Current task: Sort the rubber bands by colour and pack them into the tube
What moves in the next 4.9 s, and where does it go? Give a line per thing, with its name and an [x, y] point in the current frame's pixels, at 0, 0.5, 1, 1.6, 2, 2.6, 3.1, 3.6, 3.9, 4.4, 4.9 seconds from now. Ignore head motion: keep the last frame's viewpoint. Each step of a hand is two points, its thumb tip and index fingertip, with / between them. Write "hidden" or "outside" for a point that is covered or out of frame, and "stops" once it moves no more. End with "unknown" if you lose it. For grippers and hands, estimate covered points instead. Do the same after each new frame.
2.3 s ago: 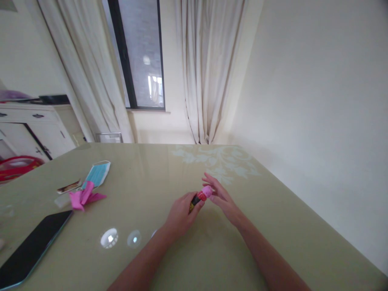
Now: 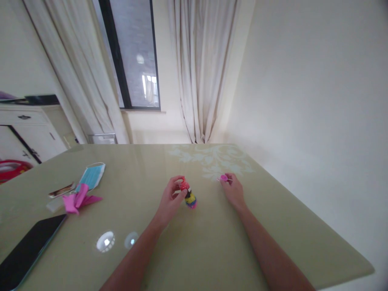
clear plastic tube of coloured rubber bands: [189, 195] [191, 193] [184, 177] stops
left hand: [188, 188]/[184, 179] [185, 184]/[179, 183] [178, 183]/[176, 181] [181, 185]/[177, 186] [181, 185]/[179, 180] [178, 182]/[177, 179] [179, 183]/[176, 180] [180, 183]/[176, 181] [182, 184]/[181, 181] stops
right hand: [221, 178]/[223, 175] [215, 179]/[214, 174] [190, 173]/[191, 173] [196, 172]/[192, 171] [193, 174]/[191, 170] [190, 177]/[189, 171] [190, 177]/[189, 172] [193, 175]/[193, 170] stops

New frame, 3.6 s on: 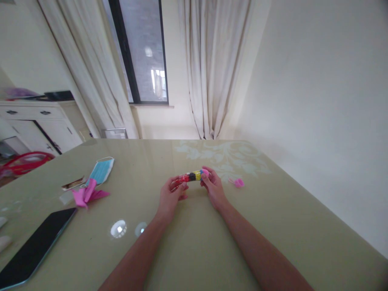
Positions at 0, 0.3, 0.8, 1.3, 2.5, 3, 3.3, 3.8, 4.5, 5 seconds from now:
left hand: [188, 182]/[183, 179] [190, 183]/[188, 179] [190, 183]/[188, 178] [192, 182]/[187, 180] [190, 183]/[185, 180] [193, 185]/[190, 187] [194, 186]/[187, 186] [195, 187]/[189, 187] [193, 184]/[188, 181] [196, 186]/[192, 182]
right hand: [202, 174]/[201, 169] [201, 174]/[200, 167] [204, 172]/[203, 166] [203, 173]/[202, 166] [207, 173]/[205, 164] [209, 175]/[206, 166] [210, 175]/[207, 166] [208, 173]/[210, 164] stops

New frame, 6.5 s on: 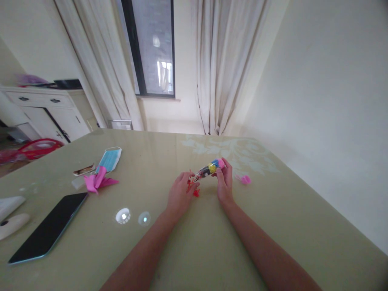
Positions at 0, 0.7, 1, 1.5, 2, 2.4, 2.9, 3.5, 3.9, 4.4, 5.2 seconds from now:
clear plastic tube of coloured rubber bands: [210, 169] [207, 169] [198, 173] [178, 164] [183, 163] [189, 163] [189, 163] [182, 162] [183, 163] [187, 164] [184, 162]
bunch of red, black and yellow rubber bands: [195, 190] [188, 195] stops
left hand: [197, 182]/[195, 177] [191, 179]/[196, 173] [198, 179]/[197, 170] [182, 167]/[180, 165] [185, 168]/[183, 164] [190, 171]/[188, 165] [189, 171]/[189, 166] [184, 168]/[184, 164] [185, 169]/[184, 164] [188, 171]/[187, 165] [185, 169]/[185, 163]
right hand: [218, 168]/[222, 159] [214, 167]/[216, 161] [206, 172]/[208, 163] [195, 187]/[187, 177] [192, 187]/[187, 173] [191, 187]/[188, 171] [191, 188]/[188, 173] [191, 188]/[187, 178] stops

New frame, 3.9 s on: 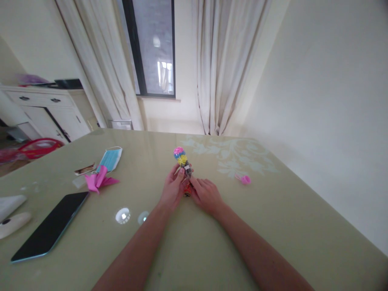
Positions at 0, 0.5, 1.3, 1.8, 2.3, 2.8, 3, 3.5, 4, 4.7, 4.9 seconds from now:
clear plastic tube of coloured rubber bands: [184, 162] [187, 163] [184, 162] [191, 165] [184, 162] [189, 163] [185, 162] [195, 166] [186, 163] [185, 163] [183, 161]
left hand: [185, 169]/[184, 164] [188, 170]/[188, 165] [185, 168]/[185, 163] [191, 172]/[191, 166] [185, 169]/[184, 163] [189, 171]/[189, 164] [185, 168]/[184, 163] [193, 174]/[194, 167] [187, 169]/[187, 164] [185, 169]/[185, 163] [184, 168]/[183, 163]

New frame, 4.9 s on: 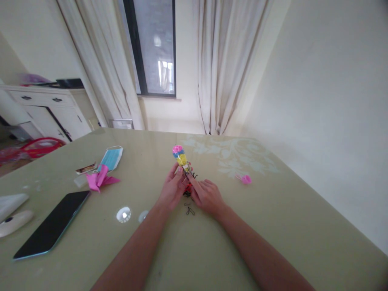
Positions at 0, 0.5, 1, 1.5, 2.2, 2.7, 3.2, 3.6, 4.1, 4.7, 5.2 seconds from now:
clear plastic tube of coloured rubber bands: [183, 161] [180, 160] [195, 165] [181, 161] [185, 162] [199, 167] [182, 160] [181, 159] [182, 160] [190, 163] [187, 162]
left hand: [184, 167]/[183, 162] [183, 166]/[182, 161] [193, 172]/[192, 165] [182, 166]/[184, 164] [187, 169]/[187, 165] [197, 175]/[198, 166] [184, 167]/[182, 163] [182, 166]/[180, 162] [183, 167]/[181, 161] [190, 170]/[189, 163] [187, 169]/[186, 163]
right hand: [192, 188]/[187, 175] [191, 188]/[187, 175] [193, 188]/[192, 174] [194, 190]/[187, 174] [192, 187]/[188, 175] [192, 187]/[192, 182] [191, 188]/[186, 177] [194, 187]/[188, 178] [192, 186]/[190, 183] [191, 186]/[190, 169] [191, 186]/[188, 176]

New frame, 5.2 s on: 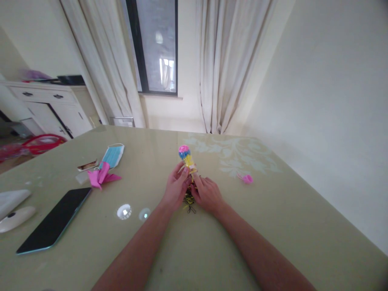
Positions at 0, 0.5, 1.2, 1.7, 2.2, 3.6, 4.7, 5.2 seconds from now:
clear plastic tube of coloured rubber bands: [189, 161] [184, 159] [199, 167] [202, 169] [211, 164] [209, 167] [211, 167] [206, 172]
left hand: [189, 168]/[187, 162] [185, 166]/[184, 159] [197, 174]/[197, 163] [199, 177]/[195, 167] [203, 178]/[201, 171] [202, 176]/[197, 176] [204, 177]/[198, 175] [206, 178]/[206, 174]
right hand: [192, 185]/[190, 174] [192, 186]/[188, 175] [207, 177]/[213, 158] [205, 172]/[212, 155] [216, 164]/[222, 153] [213, 168]/[219, 156] [216, 166]/[222, 156] [209, 171]/[213, 160]

